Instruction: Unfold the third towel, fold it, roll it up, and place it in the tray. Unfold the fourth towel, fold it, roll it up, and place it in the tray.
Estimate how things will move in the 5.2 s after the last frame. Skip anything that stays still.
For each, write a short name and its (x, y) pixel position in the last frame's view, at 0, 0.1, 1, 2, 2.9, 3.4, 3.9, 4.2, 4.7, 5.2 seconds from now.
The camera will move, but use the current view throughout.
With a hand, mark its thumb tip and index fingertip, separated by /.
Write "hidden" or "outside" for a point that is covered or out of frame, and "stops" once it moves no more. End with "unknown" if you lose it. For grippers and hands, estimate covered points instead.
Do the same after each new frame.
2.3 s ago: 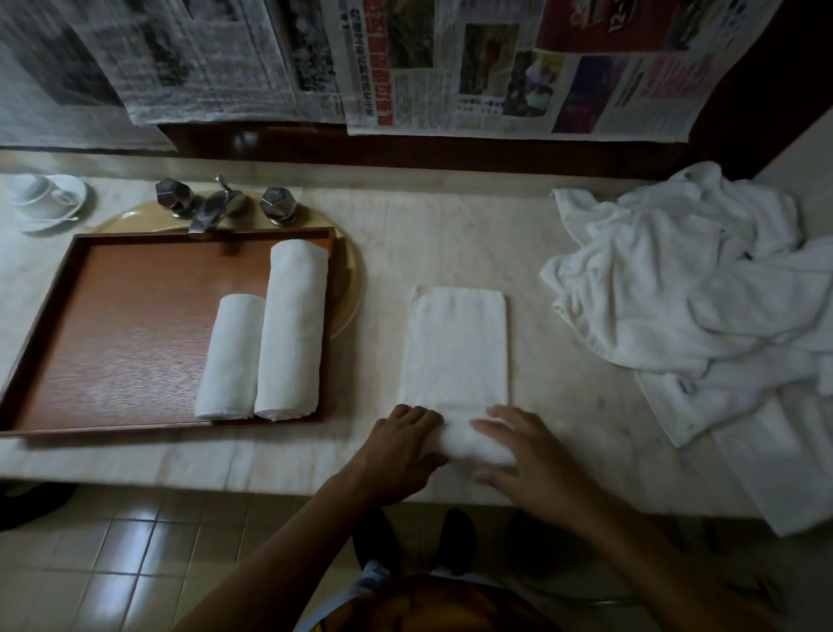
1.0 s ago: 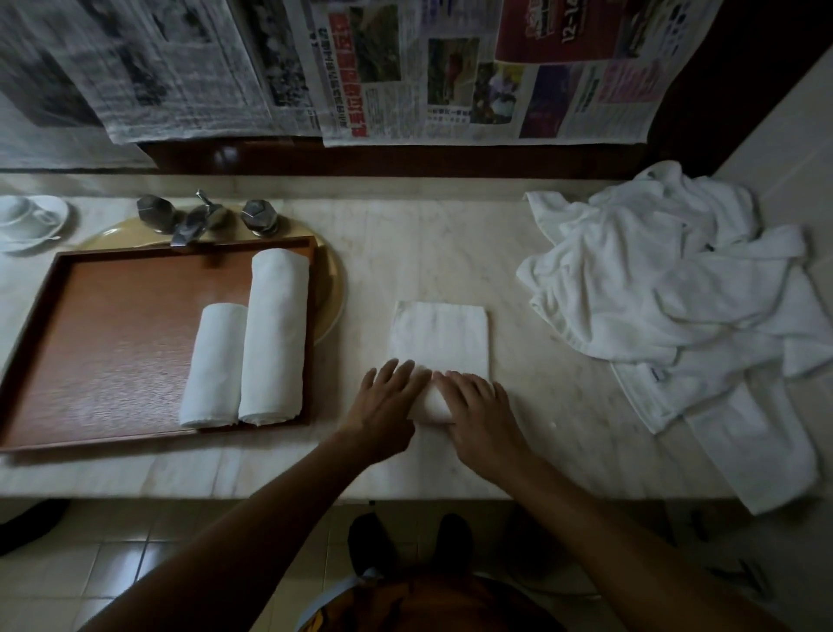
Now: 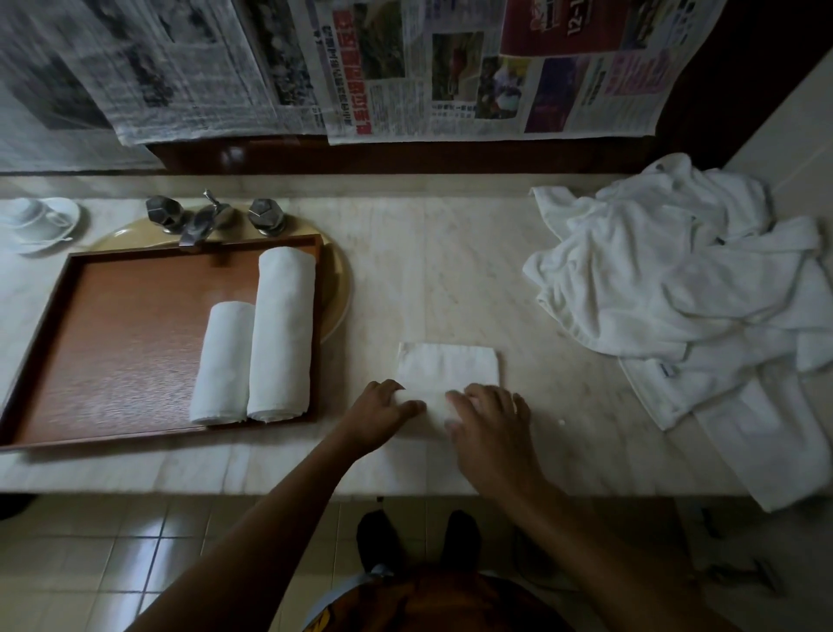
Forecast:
white hand towel: (442, 384) (443, 383) (447, 390) (451, 393) (215, 344) (58, 323) (99, 334) (144, 363) (154, 366) (152, 366)
left hand: (425, 401)/(408, 397) (424, 402)/(403, 390) (439, 409)/(433, 382) (412, 366)/(410, 366) (173, 341)/(180, 340) (18, 331)/(41, 338) (72, 354)/(99, 370) (130, 381)/(128, 387) (166, 374)/(150, 326) (158, 392)/(165, 333)
right hand: (450, 432)/(453, 398) (452, 458)/(445, 403) (466, 442)/(450, 376) (484, 357)/(495, 354) (251, 279)/(284, 272) (103, 269)/(134, 266) (108, 271)/(135, 271) (135, 318)/(162, 309) (218, 306)/(236, 281) (265, 357)/(301, 317)

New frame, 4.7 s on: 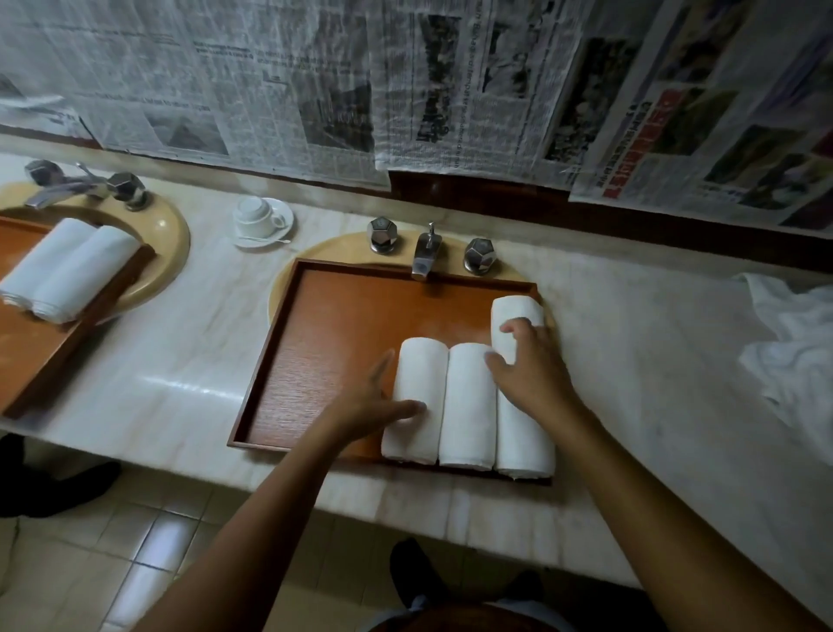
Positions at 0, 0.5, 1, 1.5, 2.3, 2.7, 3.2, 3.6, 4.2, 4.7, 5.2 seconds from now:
white hand towel: (416, 397) (423, 399) (431, 411) stops
white hand towel: hidden hidden hidden outside outside outside (793, 527) outside outside outside outside
left hand: (429, 408)/(394, 351) (426, 427)/(415, 363) (499, 382)/(488, 345) (720, 390)/(708, 363) outside outside (804, 470)/(784, 471) outside/(771, 574) outside/(708, 625) outside/(667, 615) (753, 565)/(719, 563)
right hand: (485, 350)/(501, 327) (515, 409)/(544, 371) (627, 416)/(638, 394) outside outside outside outside outside/(821, 613) outside (802, 596)/(781, 581) outside/(752, 604)

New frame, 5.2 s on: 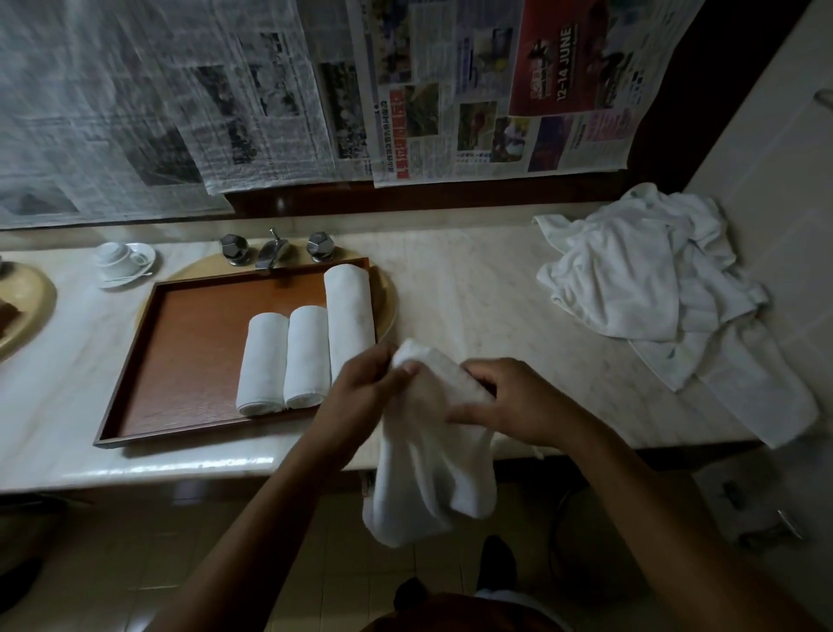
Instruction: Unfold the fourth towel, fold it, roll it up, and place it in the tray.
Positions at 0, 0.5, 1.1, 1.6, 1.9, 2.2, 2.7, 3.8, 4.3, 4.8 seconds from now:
white hand towel: (429, 443) (441, 441) (484, 462) (442, 463) (425, 456) (445, 488) (489, 439) (486, 329) (484, 315) (483, 321)
left hand: (415, 357)/(416, 373) (353, 383)/(353, 403) (488, 423)/(460, 383) (460, 390)/(467, 390) (408, 397)/(419, 405) (384, 438)/(393, 447) (394, 398)/(388, 405) (402, 220)/(398, 225) (432, 240)/(422, 225) (448, 258)/(437, 241)
right hand: (442, 411)/(442, 393) (524, 397)/(525, 399) (490, 365)/(466, 356) (470, 404)/(478, 397) (475, 445)/(497, 445) (518, 474)/(530, 465) (576, 386)/(580, 384) (523, 218)/(529, 224) (496, 234)/(509, 216) (487, 250)/(493, 235)

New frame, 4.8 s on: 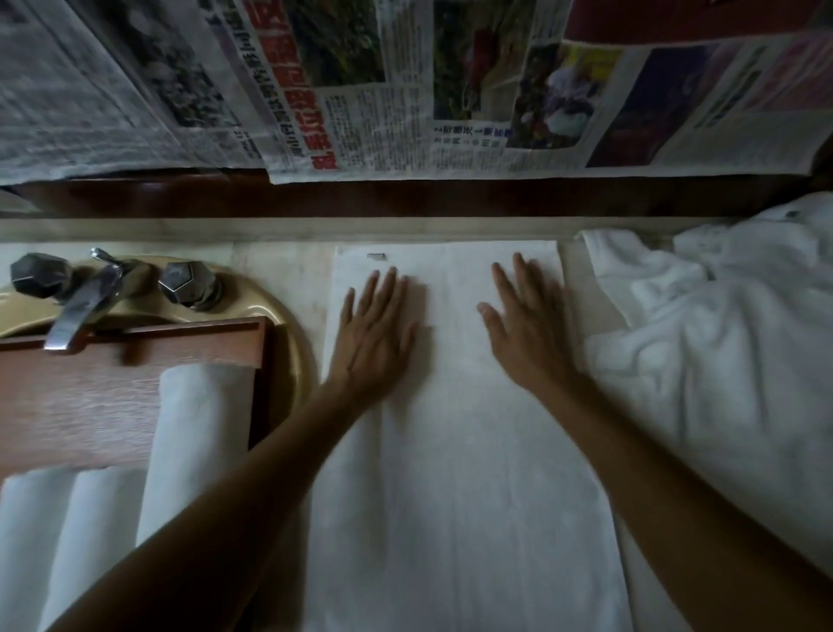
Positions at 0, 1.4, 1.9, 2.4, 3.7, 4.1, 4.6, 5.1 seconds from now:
white hand towel: (462, 437) (457, 507) (457, 507) (457, 507) (448, 507) (432, 493) (419, 478) (412, 471)
left hand: (411, 320)/(398, 277) (375, 611)/(371, 541) outside/(368, 560) (574, 563)/(552, 515) (557, 505)/(549, 513) (389, 500)/(393, 517) (349, 489)/(365, 498) (329, 489)/(340, 502)
right hand: (483, 306)/(499, 269) (550, 586)/(562, 527) (547, 611)/(560, 554) (576, 370)/(571, 342) (519, 235)/(500, 228) (381, 249)/(382, 249) (365, 270)/(371, 270) (361, 271)/(372, 272)

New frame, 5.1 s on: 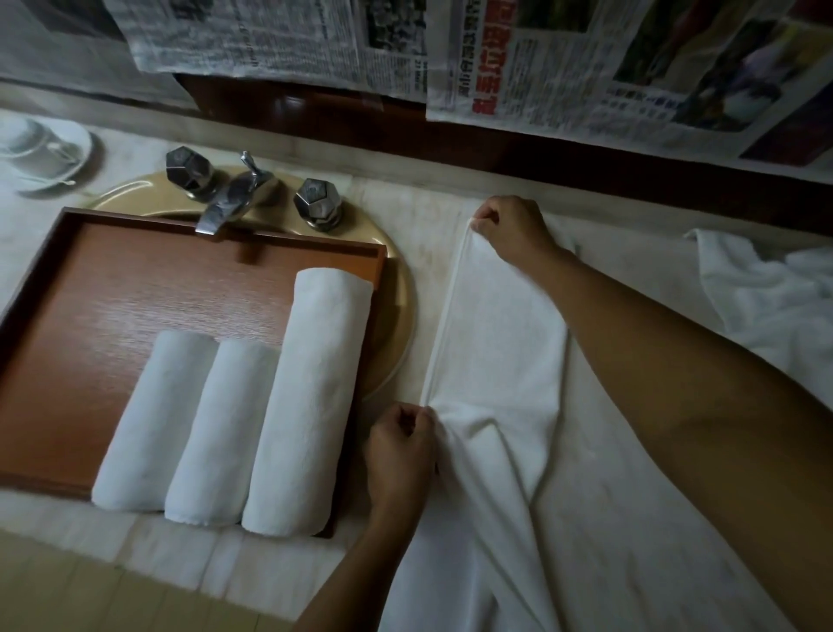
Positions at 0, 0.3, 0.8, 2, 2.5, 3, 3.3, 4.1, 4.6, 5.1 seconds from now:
white hand towel: (488, 417) (485, 416) (484, 425) (481, 429) (475, 430) (480, 434) (479, 449) (487, 445) stops
left hand: (423, 409)/(432, 422) (414, 409)/(420, 425) (424, 407)/(420, 416) (417, 463)/(413, 484) (405, 495)/(394, 514) (424, 524)/(402, 525) (412, 592)/(408, 600) (405, 594)/(400, 607) (390, 597)/(385, 596) (388, 591)/(385, 601)
right hand: (471, 224)/(480, 228) (475, 227)/(483, 226) (460, 343)/(461, 301) (458, 373)/(452, 336) (460, 363)/(450, 325) (499, 589)/(528, 595) outside (531, 603)/(556, 596) (518, 625)/(550, 594) (534, 592)/(542, 619)

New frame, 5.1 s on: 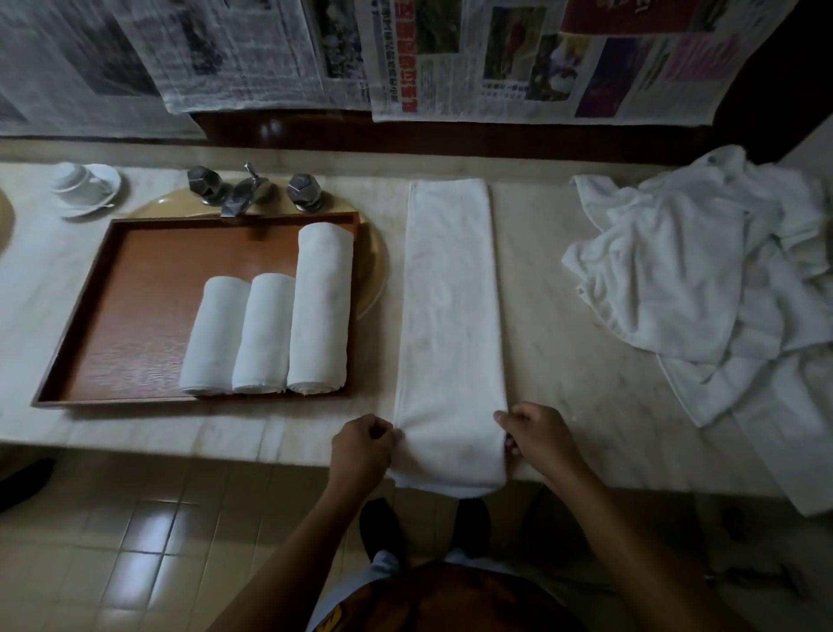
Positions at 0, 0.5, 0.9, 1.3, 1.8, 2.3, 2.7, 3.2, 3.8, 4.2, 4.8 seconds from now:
white hand towel: (450, 336) (452, 333) (453, 339) (453, 339) (452, 331) (452, 331) (452, 331) (454, 321) (453, 313) stops
left hand: (395, 429)/(394, 437) (408, 400)/(399, 401) (404, 410)/(398, 412) (399, 408)/(393, 416) (459, 394)/(452, 363) (472, 408)/(461, 361) (469, 405)/(460, 361) (473, 407)/(466, 362) (471, 399)/(465, 355) (470, 394)/(467, 351) (419, 427)/(412, 383)
right hand: (495, 415)/(503, 432) (498, 396)/(507, 402) (499, 420)/(508, 424) (497, 405)/(504, 413) (474, 327)/(472, 304) (423, 242)/(429, 218) (442, 287)/(441, 263) (446, 225)/(445, 207) (430, 228)/(429, 208) (484, 312)/(489, 287) (488, 436)/(495, 401)

